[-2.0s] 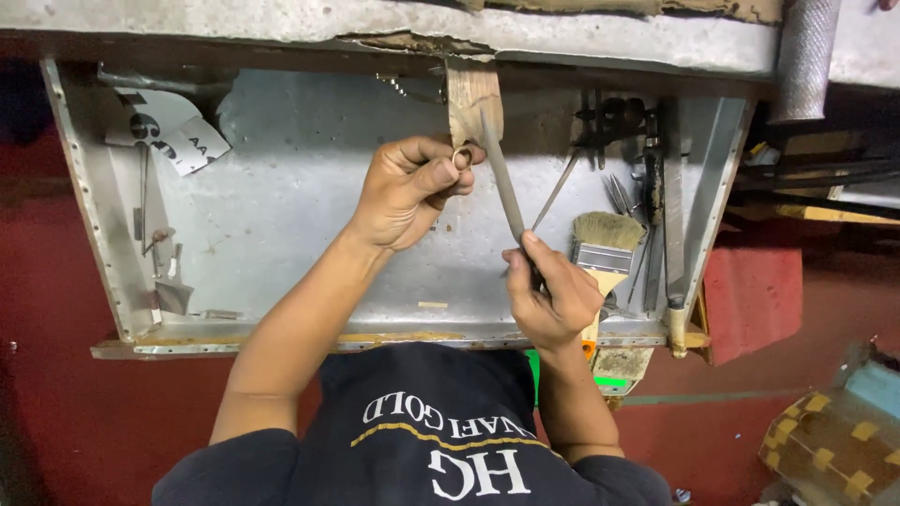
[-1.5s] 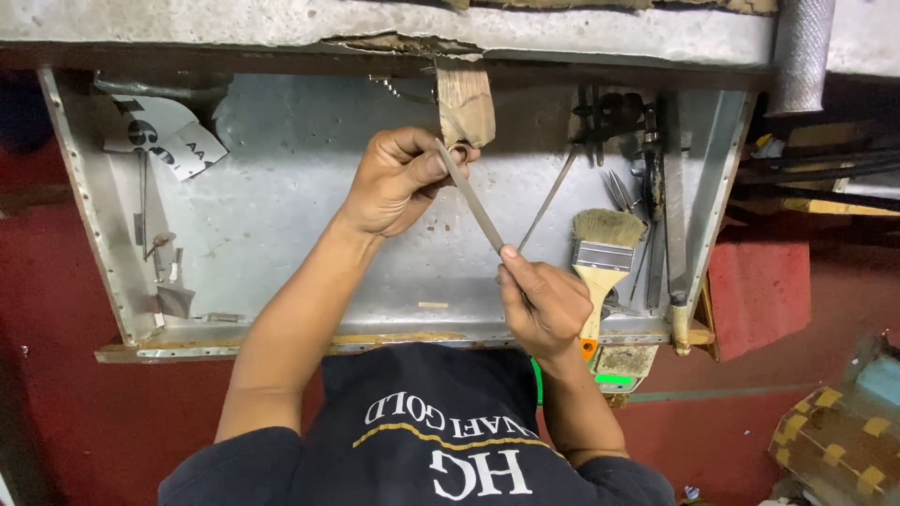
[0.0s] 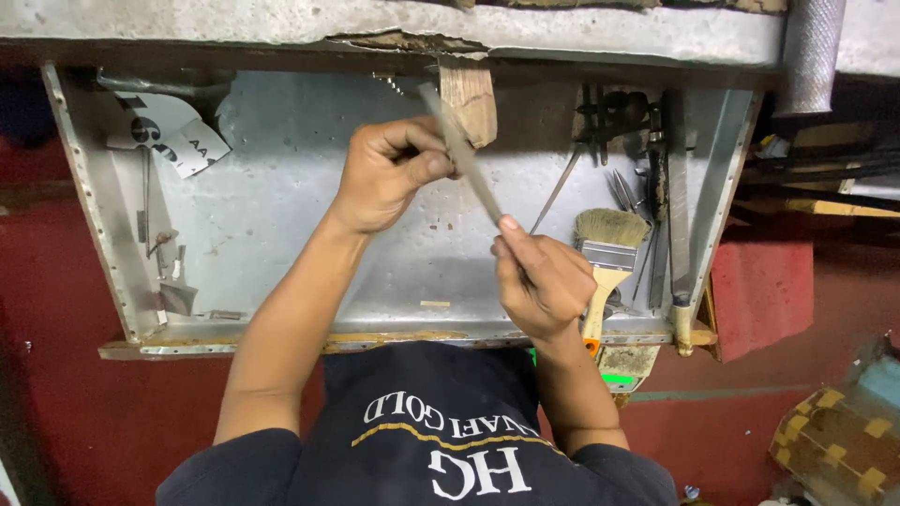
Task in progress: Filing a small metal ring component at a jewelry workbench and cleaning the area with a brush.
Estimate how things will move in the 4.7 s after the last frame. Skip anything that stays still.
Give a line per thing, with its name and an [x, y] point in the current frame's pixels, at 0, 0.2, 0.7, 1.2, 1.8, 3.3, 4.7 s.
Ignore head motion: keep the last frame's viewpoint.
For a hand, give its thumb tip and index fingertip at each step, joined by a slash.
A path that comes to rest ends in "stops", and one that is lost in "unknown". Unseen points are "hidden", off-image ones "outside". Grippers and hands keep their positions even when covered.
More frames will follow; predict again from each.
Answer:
small metal ring: [453, 164] [460, 149] [456, 147] [443, 204] [446, 227] [450, 167] [458, 156]
pointed metal hand file: [485, 197] [514, 217] [501, 225] [529, 258] [512, 287] [513, 284] [488, 190]
left hand: [457, 160]/[453, 159] [468, 167]/[458, 154] [464, 164]/[456, 156] [449, 220]/[437, 184] [462, 240]/[444, 224] [455, 188]/[453, 165] [461, 164]/[457, 160]
right hand: [504, 237]/[502, 225] [517, 247]/[522, 236] [504, 248]/[504, 242] [530, 275]/[533, 268] [515, 305]/[517, 296] [517, 304]/[520, 296] [495, 226]/[497, 218]

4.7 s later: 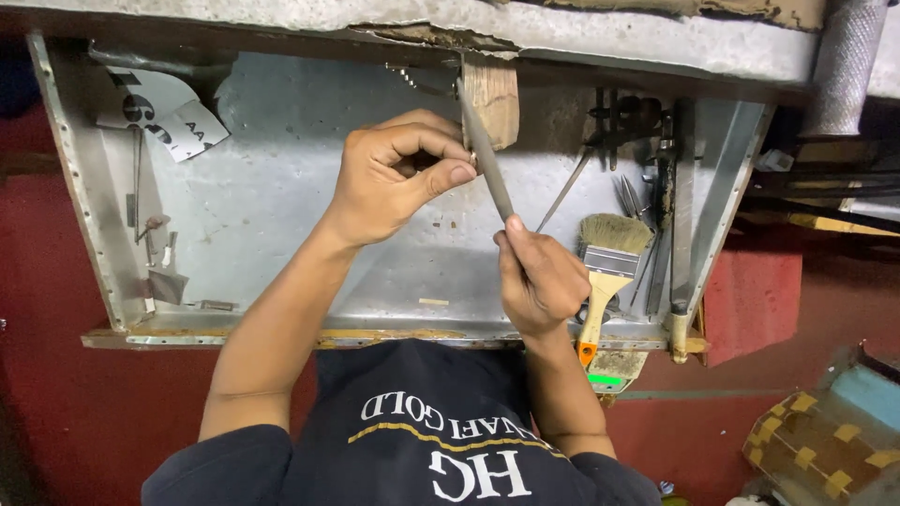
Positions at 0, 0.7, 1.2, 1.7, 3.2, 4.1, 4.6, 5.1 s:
pointed metal hand file: [499, 194] [506, 196] [500, 211] [516, 227] [503, 220] [507, 223] [506, 233] [502, 230]
right hand: [505, 230]/[507, 223] [505, 233]/[510, 223] [506, 245]/[508, 236] [517, 254]/[519, 247] [512, 253]/[511, 248] [514, 255]/[516, 251] [509, 259]/[510, 252] [505, 256]/[505, 251]

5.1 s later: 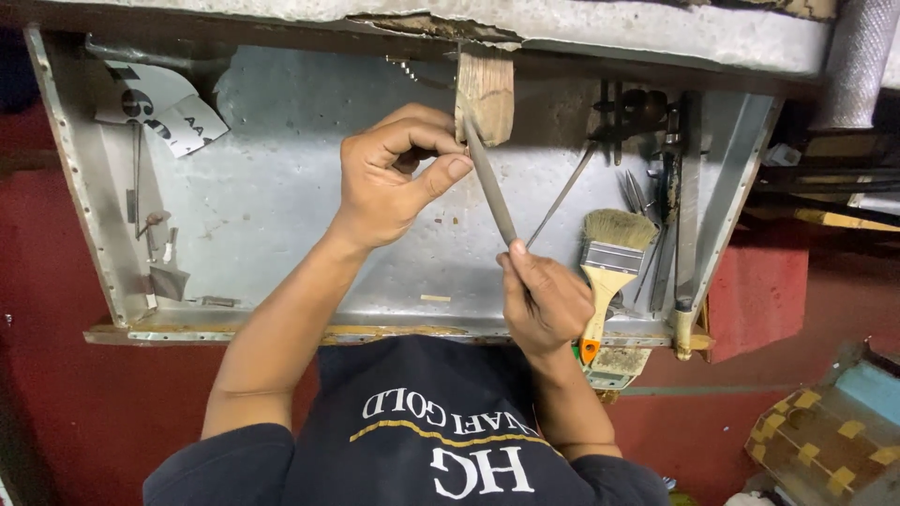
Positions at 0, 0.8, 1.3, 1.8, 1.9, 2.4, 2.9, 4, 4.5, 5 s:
small metal ring: [467, 148] [469, 146] [463, 151] [466, 149] [464, 149] [460, 149] [462, 149] [448, 226] [454, 289] [436, 304]
pointed metal hand file: [505, 225] [522, 218] [498, 235] [506, 238] [505, 239] [479, 210] [479, 209] [527, 254] [508, 295] [495, 308]
left hand: [471, 156]/[464, 151] [460, 157]/[462, 159] [447, 152]/[458, 161] [451, 149]/[454, 156] [448, 148]/[454, 156] [441, 149]/[447, 155] [446, 150]/[452, 155] [458, 244]/[407, 181] [461, 302]/[401, 241] [442, 311]/[433, 285]
right hand: [507, 252]/[508, 246] [520, 242]/[521, 238] [507, 257]/[507, 247] [509, 265]/[509, 249] [508, 265]/[508, 249] [488, 243]/[487, 229] [491, 244]/[491, 232] [531, 266]/[532, 253] [512, 297]/[518, 283] [505, 294]/[514, 280]

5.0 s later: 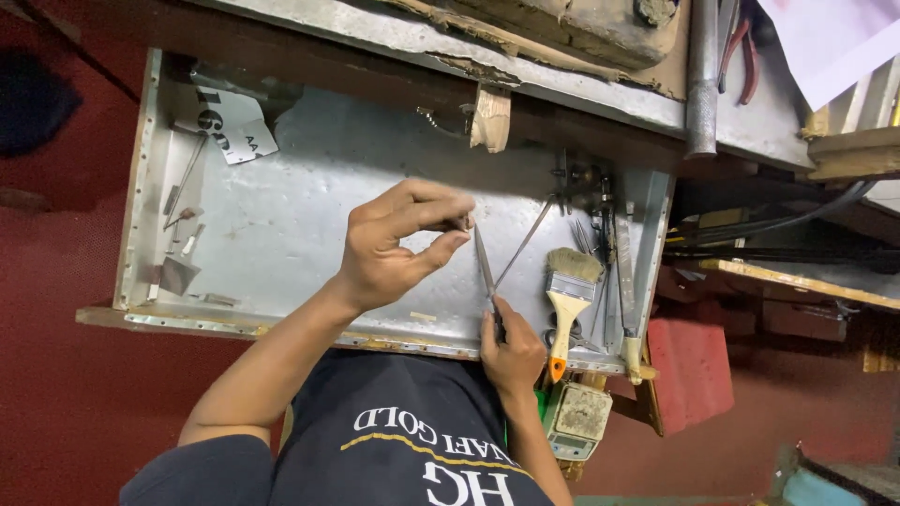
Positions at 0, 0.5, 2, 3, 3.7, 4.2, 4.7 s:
small metal ring: [468, 222] [460, 234] [464, 221] hidden [449, 198] [459, 210] hidden
pointed metal hand file: [489, 285] [489, 286] [493, 314] stops
paintbrush with orange-tipped handle: [567, 304] [567, 304] [586, 310] [512, 256] [430, 274] [502, 242] [527, 243]
left hand: [470, 231]/[469, 203] [472, 244]/[465, 231] [471, 232]/[417, 162] [429, 220]/[434, 214] [406, 212]/[451, 199] [422, 217]/[460, 207] [443, 257]/[449, 234]
right hand: [487, 310]/[494, 298] [486, 312]/[493, 301] [583, 325]/[603, 325] [474, 259]/[485, 240] [422, 232]/[431, 213] [502, 249]/[504, 236] [521, 249]/[531, 232]

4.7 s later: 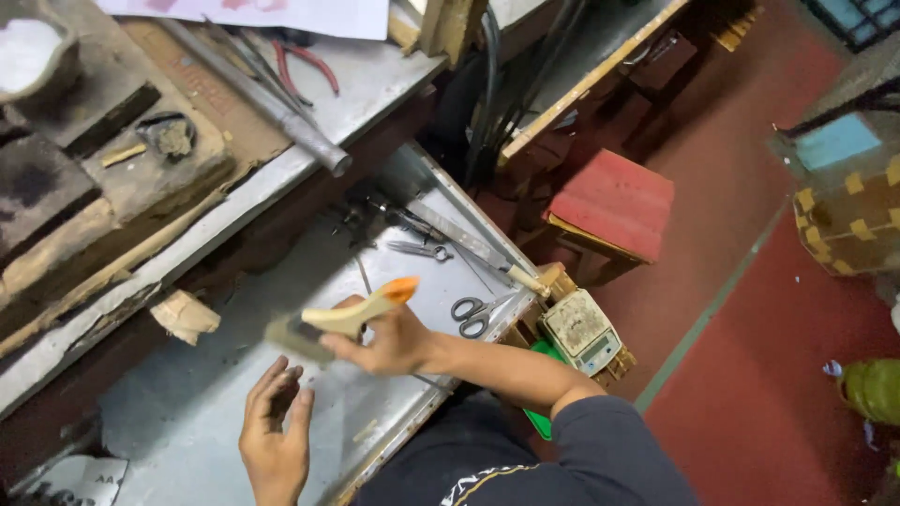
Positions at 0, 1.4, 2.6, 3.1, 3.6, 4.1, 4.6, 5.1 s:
small metal ring: hidden hidden hidden [344, 427] [324, 419] [293, 409] [264, 400] [236, 401]
paintbrush with orange-tipped handle: [339, 322] [201, 367] [333, 328] [322, 381] [350, 350] [311, 379] [329, 328] [356, 339]
left hand: [305, 394]/[292, 373] [227, 431]/[225, 427] [323, 426]/[330, 431] [329, 430]/[338, 431] [321, 415]/[316, 427] [248, 407]/[273, 388] [253, 404]/[259, 396] [248, 406]/[144, 390]
right hand: [326, 343]/[323, 320] [178, 348]/[172, 342] [327, 354]/[311, 344] [302, 413]/[300, 403] [332, 379]/[319, 370] [312, 402]/[297, 380] [330, 344]/[330, 320] [359, 355]/[360, 331]

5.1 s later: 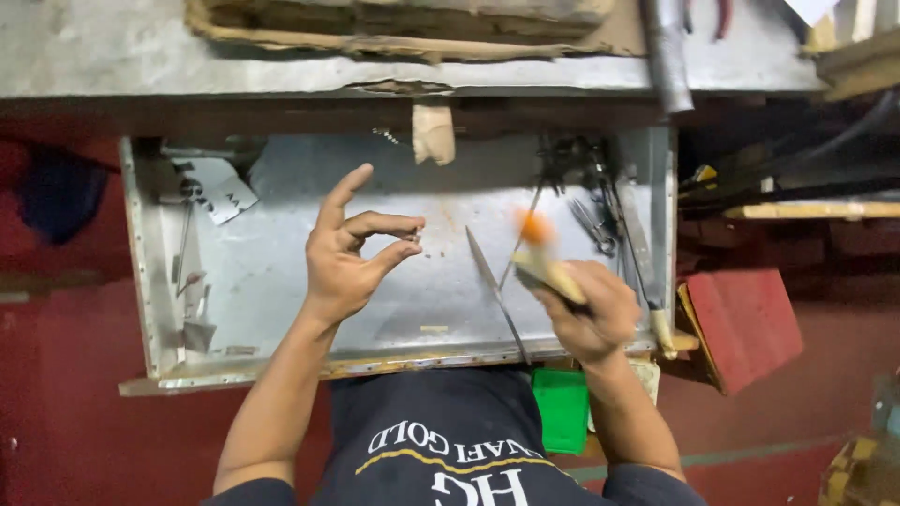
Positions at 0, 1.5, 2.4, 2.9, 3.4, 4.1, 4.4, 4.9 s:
small metal ring: [416, 236] [366, 212] hidden hidden [422, 197] [475, 316] hidden hidden
paintbrush with orange-tipped handle: [546, 270] [439, 302] [513, 273] [484, 249] [432, 322] [518, 219] [534, 230] [517, 251]
left hand: [419, 247]/[363, 168] [355, 201]/[371, 215] [385, 224]/[385, 227] [402, 226]/[406, 232] [371, 225]/[429, 188] [477, 327]/[474, 326] [434, 276]/[435, 267] [432, 267]/[432, 263]
right hand: [534, 284]/[556, 267] [437, 294]/[433, 285] [508, 274]/[499, 248] [473, 260]/[482, 237] [437, 308]/[425, 292] [506, 237]/[506, 217] [507, 250]/[519, 221] [487, 269]/[500, 252]

